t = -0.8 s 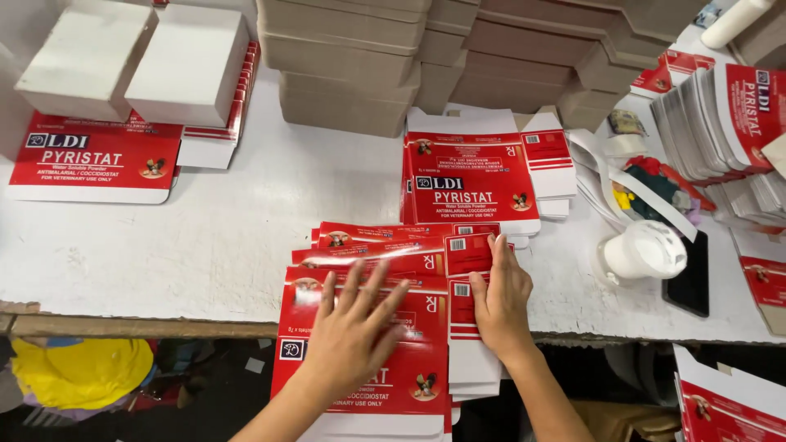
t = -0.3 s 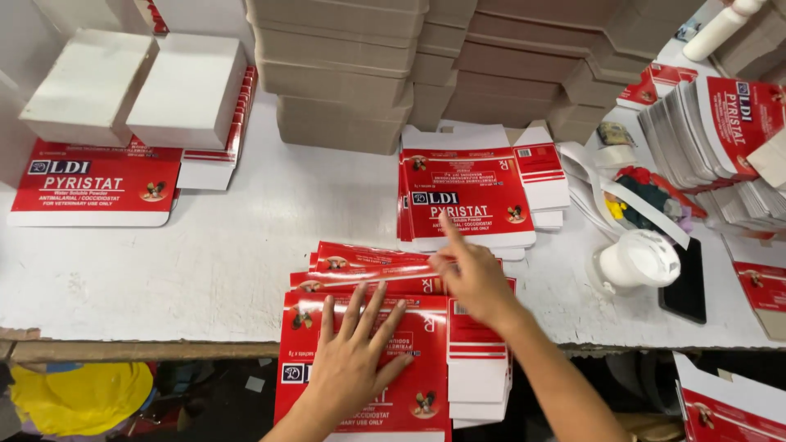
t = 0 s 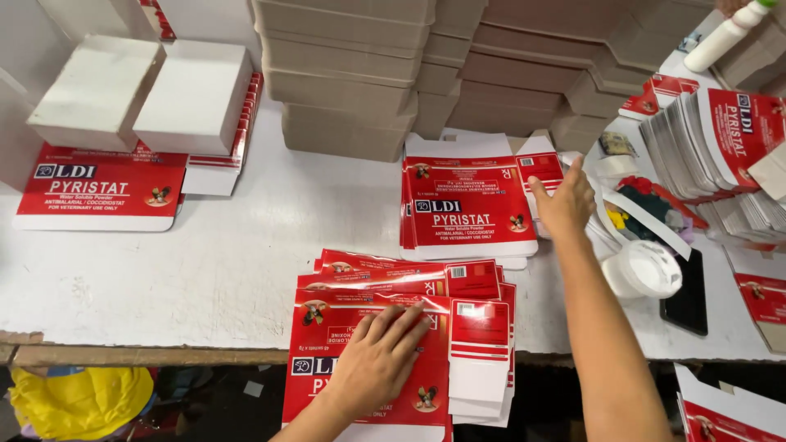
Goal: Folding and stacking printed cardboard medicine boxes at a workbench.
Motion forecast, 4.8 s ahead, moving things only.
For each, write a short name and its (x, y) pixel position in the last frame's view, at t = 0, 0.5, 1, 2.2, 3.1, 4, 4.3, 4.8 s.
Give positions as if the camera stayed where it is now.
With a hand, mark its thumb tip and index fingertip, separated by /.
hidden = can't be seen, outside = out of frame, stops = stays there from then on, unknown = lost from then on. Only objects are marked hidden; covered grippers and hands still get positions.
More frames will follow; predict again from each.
red and white Pyristat carton: (473, 196) (479, 203) (387, 350) (453, 383) (407, 365) (410, 364) stops
left hand: (415, 358)/(426, 320) (417, 353)/(423, 317) (333, 323)/(378, 286) (366, 294)/(364, 319) (383, 355)/(337, 282) (383, 361)/(336, 290) (382, 358)/(335, 290) (385, 358)/(341, 293)
right hand: (533, 186)/(581, 157) (575, 167)/(589, 131) (545, 344)/(575, 276) (561, 390)/(506, 339) (505, 327)/(560, 288) (618, 287)/(644, 275) (639, 294)/(649, 279) (547, 308)/(532, 293)

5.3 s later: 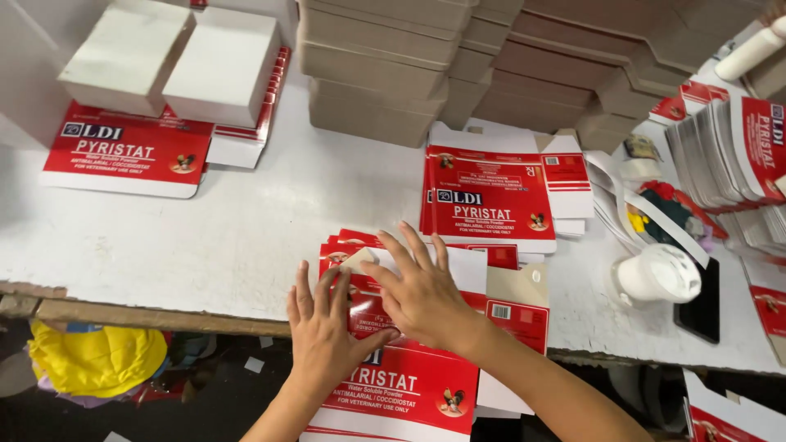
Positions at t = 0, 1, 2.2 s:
red and white Pyristat carton: (411, 344) (445, 371) (420, 357)
left hand: (395, 336)/(341, 273) (390, 302)/(395, 285) (410, 344)/(336, 265)
right hand: (387, 292)/(367, 264) (543, 310)/(575, 270) (557, 317)/(569, 283)

